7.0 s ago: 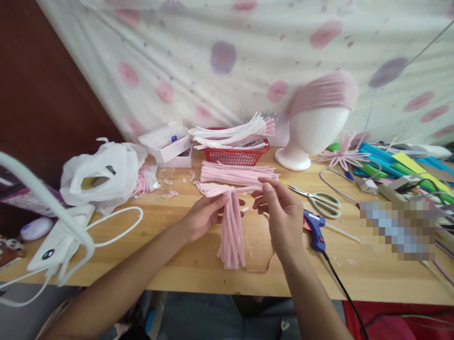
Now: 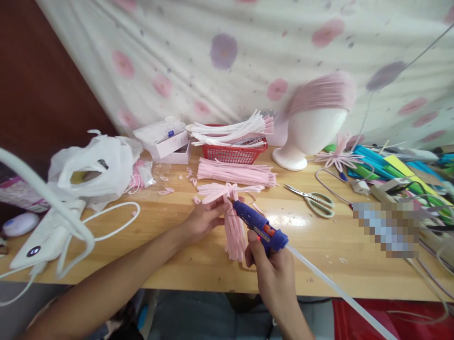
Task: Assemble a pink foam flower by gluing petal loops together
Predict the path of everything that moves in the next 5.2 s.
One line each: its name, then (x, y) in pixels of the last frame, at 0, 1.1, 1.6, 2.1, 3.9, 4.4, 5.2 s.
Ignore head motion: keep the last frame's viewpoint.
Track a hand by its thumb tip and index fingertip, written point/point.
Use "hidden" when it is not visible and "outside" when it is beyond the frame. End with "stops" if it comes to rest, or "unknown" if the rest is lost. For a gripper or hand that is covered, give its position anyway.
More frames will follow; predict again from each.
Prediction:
blue hot glue gun: hidden (261, 229) (269, 232) (258, 226) hidden hidden (292, 241)
left hand: (234, 203)/(238, 200) (233, 203)/(239, 199) (232, 201)/(237, 196) (237, 211)/(239, 198) (236, 213)/(239, 203) (235, 213)/(238, 200) (234, 209)/(239, 196)

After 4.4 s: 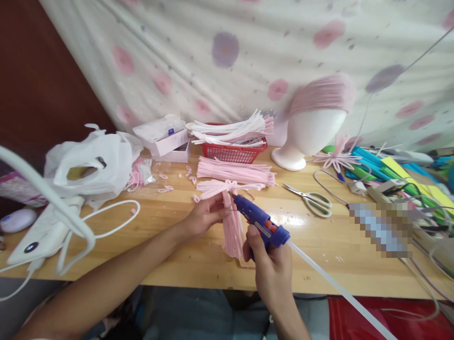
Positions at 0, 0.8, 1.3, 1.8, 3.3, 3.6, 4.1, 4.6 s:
pink looped-petal flower with stem bundle: (229, 203) (228, 201) (227, 199) (226, 196) (234, 186) (234, 186) (234, 184) (230, 180)
blue hot glue gun: hidden (290, 238) (305, 217) (303, 227) (313, 232) stops
left hand: (234, 211)/(237, 198) (234, 207)/(238, 195) (230, 199)/(235, 192) (228, 198)/(234, 193) (234, 193)/(240, 194) (233, 194)/(238, 201) (225, 198)/(226, 194) unknown

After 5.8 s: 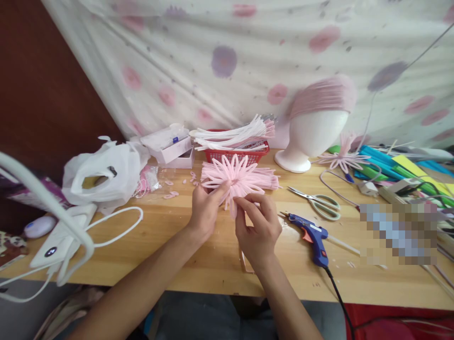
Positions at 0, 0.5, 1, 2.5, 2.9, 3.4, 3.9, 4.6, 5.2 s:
pink looped-petal flower with stem bundle: (232, 183) (233, 183) (233, 182) (233, 175) (234, 175) (238, 180) (243, 186) (240, 188) (235, 188)
left hand: (235, 179)/(228, 182) (234, 179)/(230, 182) (234, 182)/(231, 183) (238, 173)/(221, 164) (237, 176)/(220, 165) (235, 182)/(228, 180) (235, 199)/(236, 198) (232, 198)/(233, 200) (229, 199)/(228, 205)
right hand: (242, 204)/(233, 201) (241, 205)/(230, 202) (243, 203)/(233, 200) (247, 189)/(237, 186) (245, 191)/(234, 188) (251, 185)/(246, 188) (254, 188)/(251, 192) (250, 192)/(244, 194) (247, 193)/(242, 196)

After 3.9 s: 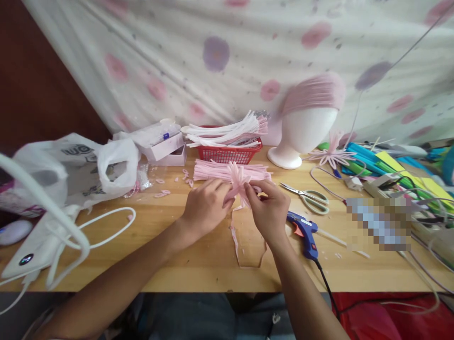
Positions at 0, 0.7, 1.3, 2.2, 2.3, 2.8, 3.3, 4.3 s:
pink looped-petal flower with stem bundle: (236, 183) (233, 185) (228, 186) (227, 193) (226, 193) (225, 194) stops
left hand: (228, 196)/(229, 195) (225, 196)/(226, 197) (222, 197)/(221, 202) (233, 198)/(223, 207) (233, 199)/(223, 207) (234, 198)/(226, 206) (232, 194)/(224, 207) (230, 190)/(223, 202)
right hand: (247, 185)/(243, 189) (243, 189)/(237, 191) (240, 190)/(235, 194) (239, 193)/(237, 194) (240, 194)/(237, 195) (238, 197)/(235, 195) (238, 197)/(234, 195) (232, 194)/(235, 189)

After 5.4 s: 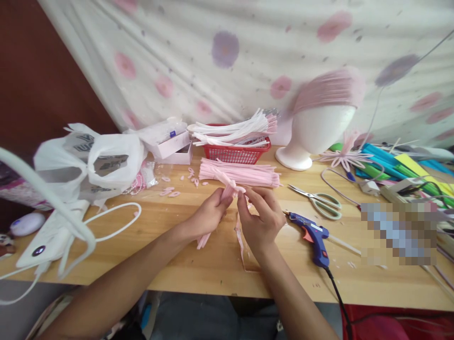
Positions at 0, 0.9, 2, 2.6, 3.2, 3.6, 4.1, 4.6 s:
left hand: (237, 193)/(228, 203) (240, 194)/(237, 202) (224, 203)/(232, 203) (230, 199)/(229, 203) (233, 196)/(230, 197) (234, 203)/(232, 201) (233, 197)/(225, 196) (231, 194)/(230, 195)
right hand: (244, 192)/(239, 189) (251, 194)/(247, 193) (251, 209)/(244, 212) (250, 212)/(243, 208) (251, 212)/(242, 208) stops

